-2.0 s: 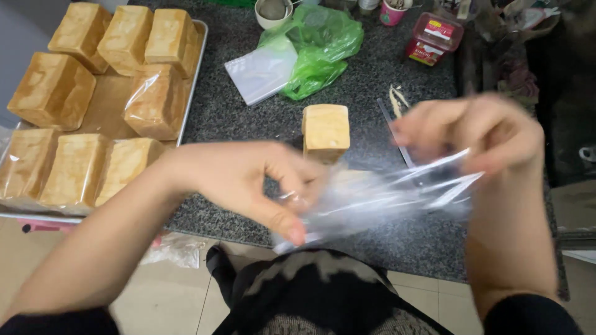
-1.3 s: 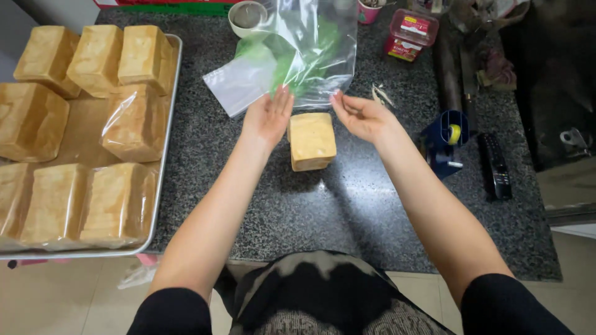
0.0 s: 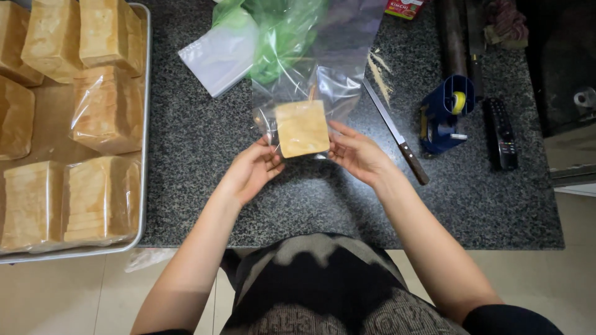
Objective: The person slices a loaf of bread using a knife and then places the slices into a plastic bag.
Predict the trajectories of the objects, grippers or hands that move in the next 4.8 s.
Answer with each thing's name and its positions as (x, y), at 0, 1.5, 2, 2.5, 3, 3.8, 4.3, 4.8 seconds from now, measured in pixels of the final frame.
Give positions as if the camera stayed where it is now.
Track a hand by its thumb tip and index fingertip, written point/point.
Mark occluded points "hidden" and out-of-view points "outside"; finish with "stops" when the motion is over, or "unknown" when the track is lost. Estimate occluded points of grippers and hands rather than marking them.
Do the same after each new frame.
clear plastic bag: (312, 74) (307, 79) (308, 90) (309, 101) (303, 116) (299, 113) (303, 128) (299, 125)
left hand: (270, 149)/(271, 140) (266, 110)/(277, 107) (269, 122)/(279, 116) (270, 116)/(279, 116) (268, 133)/(235, 87) (272, 120)/(270, 104) (268, 126)/(277, 118) (270, 113)/(273, 99)
right hand: (335, 135)/(327, 122) (323, 101)/(317, 99) (322, 116)/(322, 113) (315, 113)/(317, 108) (335, 110)/(321, 105) (329, 113)/(314, 107) (317, 130)/(310, 120) (322, 114)/(314, 103)

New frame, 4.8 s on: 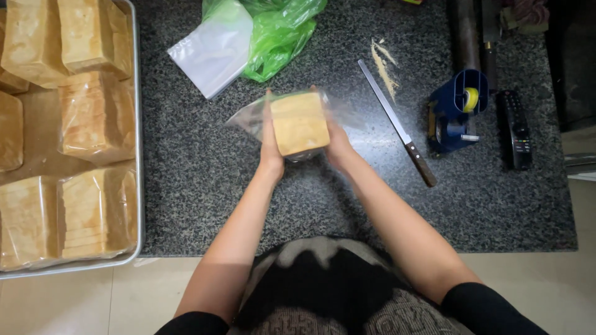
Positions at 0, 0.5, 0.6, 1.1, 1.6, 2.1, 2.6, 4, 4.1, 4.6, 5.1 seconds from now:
clear plastic bag: (298, 121) (303, 103) (303, 109) (302, 112) (317, 142) (321, 222) (311, 200) (294, 121) (294, 125) (289, 121) (300, 146)
sliced bread loaf: (300, 125) (302, 119) (305, 124) (306, 124) (316, 159) (318, 215) (310, 194) (287, 144) (288, 145) (286, 137) (297, 141)
left hand: (266, 110)/(270, 93) (270, 104)/(301, 100) (268, 108)/(302, 113) (303, 172)/(288, 148) (268, 113)/(276, 123) (335, 262)/(319, 253) (330, 266)/(331, 224) (258, 145)/(254, 141) (260, 155)/(256, 147) (248, 129)/(272, 124) (265, 131)/(278, 115)
right hand: (323, 109)/(314, 96) (317, 98)/(299, 104) (334, 96)/(300, 119) (326, 170)/(328, 156) (365, 123)/(359, 87) (308, 191)/(285, 125) (310, 178)/(265, 147) (355, 97)/(349, 98) (366, 101)/(349, 98) (326, 118)/(306, 132) (311, 126)/(295, 120)

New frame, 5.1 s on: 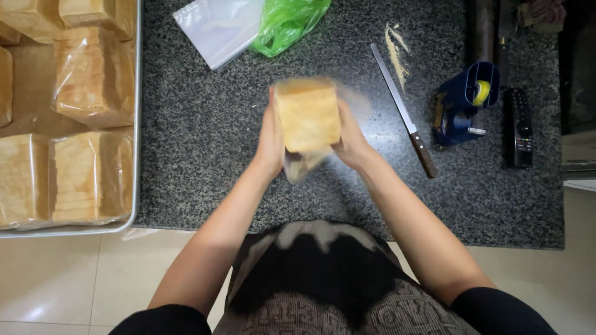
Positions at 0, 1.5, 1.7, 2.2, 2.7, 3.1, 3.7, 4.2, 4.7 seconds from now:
clear plastic bag: (309, 123) (313, 136) (313, 142) (313, 135) (314, 142) (316, 139) (332, 108) (324, 137) (324, 111)
sliced bread loaf: (307, 116) (313, 120) (313, 127) (314, 121) (314, 129) (314, 126) (331, 125) (326, 155) (327, 130)
left hand: (275, 103)/(289, 88) (273, 90)/(271, 79) (269, 87)/(272, 83) (282, 78)/(284, 82) (254, 81)/(258, 79) (285, 136)/(291, 118) (287, 87)/(329, 111) (281, 141)/(304, 145) (290, 117)/(312, 115)
right hand: (323, 101)/(306, 95) (341, 88)/(344, 75) (349, 83)/(347, 78) (343, 69)/(343, 80) (357, 89)/(356, 83) (349, 126)/(334, 110) (367, 77)/(332, 102) (360, 127)/(328, 140) (344, 114)/(320, 110)

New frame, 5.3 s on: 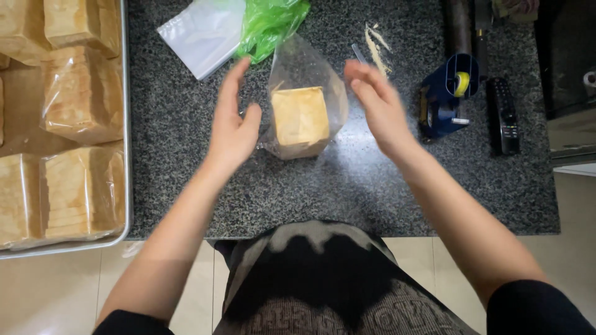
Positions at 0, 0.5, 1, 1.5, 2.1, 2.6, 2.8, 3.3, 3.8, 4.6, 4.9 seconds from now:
clear plastic bag: (304, 102) (304, 103) (311, 97) (307, 93) (302, 84) (299, 82) (299, 82) (300, 80) (298, 90) (303, 91) (305, 90)
sliced bread loaf: (300, 121) (300, 121) (300, 121) (306, 108) (305, 105) (301, 104) (300, 102) (301, 101) (298, 103) (304, 99) (305, 96)
left hand: (257, 108)/(249, 64) (243, 100)/(240, 105) (254, 98)/(258, 41) (301, 113)/(255, 89) (292, 115)/(269, 93) (292, 114)/(273, 91) (294, 114)/(274, 90) (300, 129)/(287, 90) (304, 146)/(307, 107) (301, 141)/(312, 109) (300, 142)/(311, 108)
right hand: (358, 81)/(344, 69) (365, 90)/(364, 80) (384, 101)/(383, 29) (326, 106)/(342, 83) (326, 118)/(333, 82) (319, 103)/(331, 73) (307, 118)/(311, 85) (301, 134)/(299, 98) (325, 118)/(329, 91) (299, 80)/(292, 74) (301, 55)/(307, 47)

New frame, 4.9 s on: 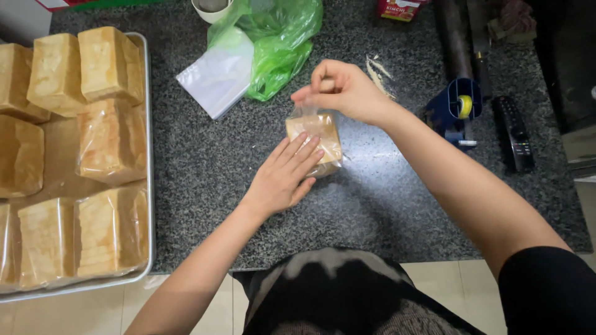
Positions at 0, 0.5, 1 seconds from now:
right hand: (309, 100)/(314, 92) (304, 117)/(293, 112) (331, 87)/(319, 67)

